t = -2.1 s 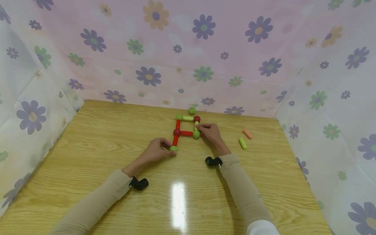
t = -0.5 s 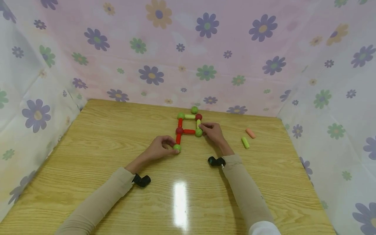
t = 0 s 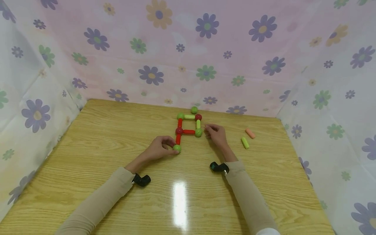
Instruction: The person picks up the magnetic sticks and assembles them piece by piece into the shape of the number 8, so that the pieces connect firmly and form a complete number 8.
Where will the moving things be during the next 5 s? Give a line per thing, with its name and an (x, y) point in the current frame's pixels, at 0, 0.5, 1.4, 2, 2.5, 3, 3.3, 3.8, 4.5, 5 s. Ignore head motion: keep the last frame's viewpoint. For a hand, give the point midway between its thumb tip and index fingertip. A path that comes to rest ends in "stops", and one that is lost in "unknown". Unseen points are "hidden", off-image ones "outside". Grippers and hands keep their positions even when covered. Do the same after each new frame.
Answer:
yellow-green magnetic stick: (245, 142) (245, 142) (245, 142) (244, 143) (233, 142) (211, 148) (206, 151) (198, 153) (190, 151) (188, 150)
right hand: (209, 126) (227, 127) (248, 142) (246, 143) (237, 143) (217, 149) (211, 153) (204, 155) (196, 152) (194, 151)

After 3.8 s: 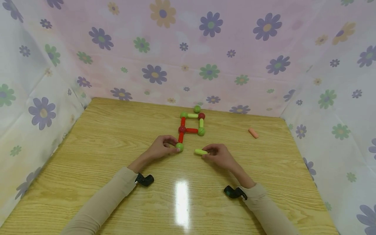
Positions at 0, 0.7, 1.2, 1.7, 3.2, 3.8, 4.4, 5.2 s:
yellow-green magnetic stick: (200, 152) (193, 150) (191, 149) stops
right hand: (206, 154) (198, 151) (196, 150) (196, 150) (201, 142) (207, 125) (204, 115) (200, 107)

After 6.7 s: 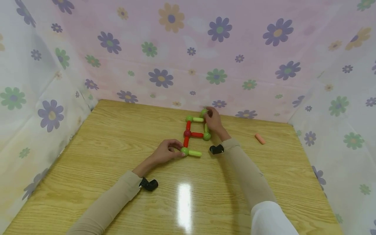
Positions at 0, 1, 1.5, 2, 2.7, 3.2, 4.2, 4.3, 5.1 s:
green magnetic ball: (204, 113) (209, 136) (210, 149) (207, 154) stops
right hand: (209, 110) (212, 135) (214, 148) (212, 153) (210, 154) (214, 152) (271, 139) (269, 139) (265, 140)

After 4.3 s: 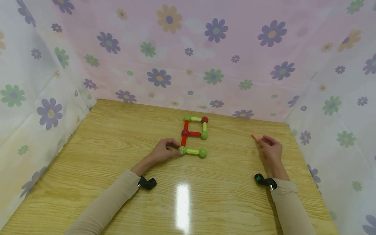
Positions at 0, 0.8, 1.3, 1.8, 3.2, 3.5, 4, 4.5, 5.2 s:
orange magnetic stick: (257, 138) (256, 138) (257, 138) (245, 137) (207, 143) stops
right hand: (265, 138) (261, 139) (262, 138) (249, 139) (211, 144) stops

